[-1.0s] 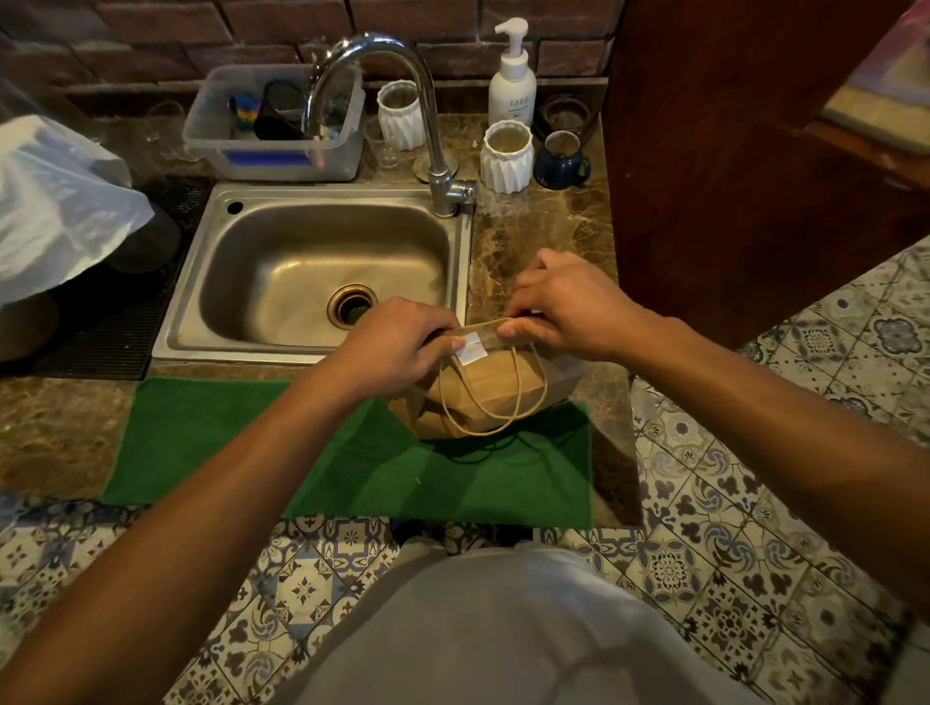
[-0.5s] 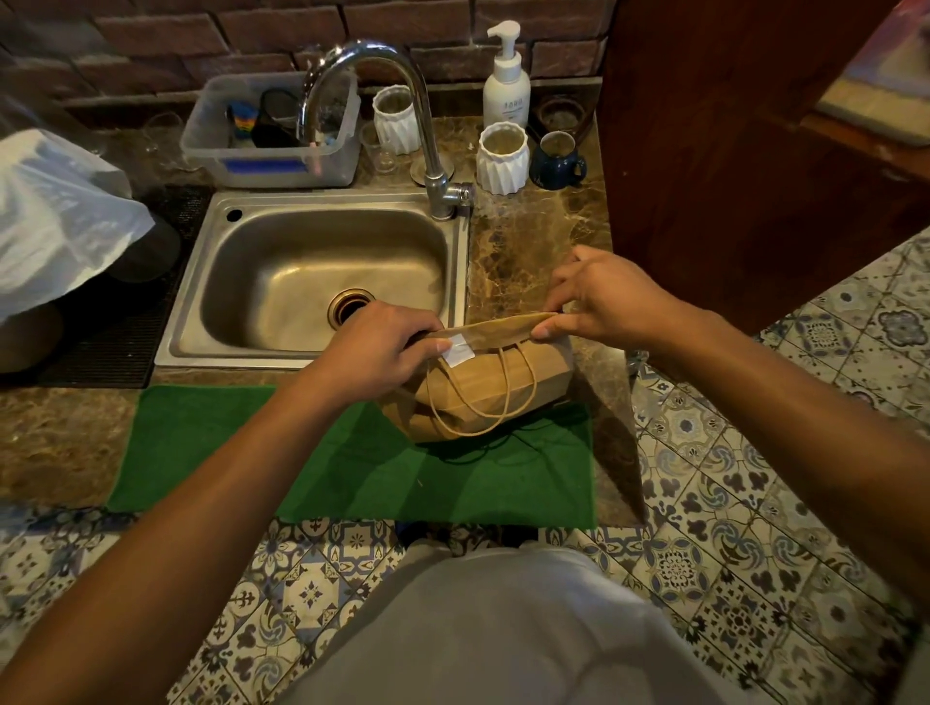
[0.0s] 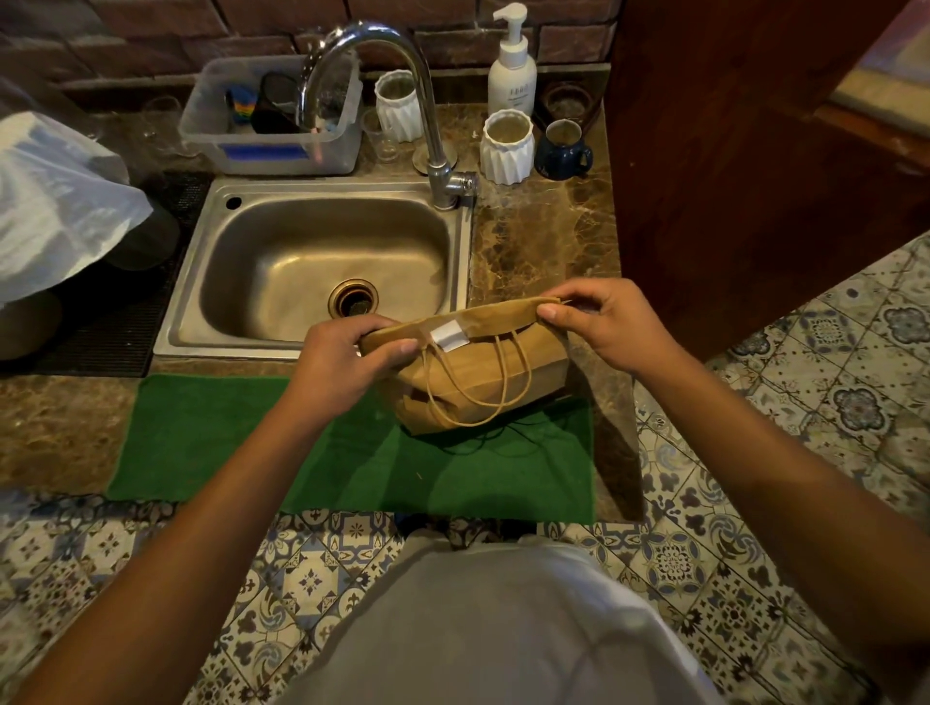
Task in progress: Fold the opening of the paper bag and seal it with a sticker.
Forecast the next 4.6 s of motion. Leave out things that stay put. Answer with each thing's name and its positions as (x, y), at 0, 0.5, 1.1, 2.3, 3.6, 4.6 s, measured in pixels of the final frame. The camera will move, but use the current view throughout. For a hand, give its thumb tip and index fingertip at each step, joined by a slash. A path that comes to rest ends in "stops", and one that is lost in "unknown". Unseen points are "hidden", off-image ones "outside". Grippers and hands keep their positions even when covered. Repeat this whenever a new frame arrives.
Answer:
brown paper bag with white sticker: (474, 366) (476, 365) (496, 370) outside hidden hidden
left hand: (413, 345)/(410, 330) (409, 344)/(410, 332) (435, 331)/(440, 320) outside unknown
right hand: (543, 312)/(537, 303) (544, 314)/(543, 302) (591, 323)/(591, 306) outside unknown

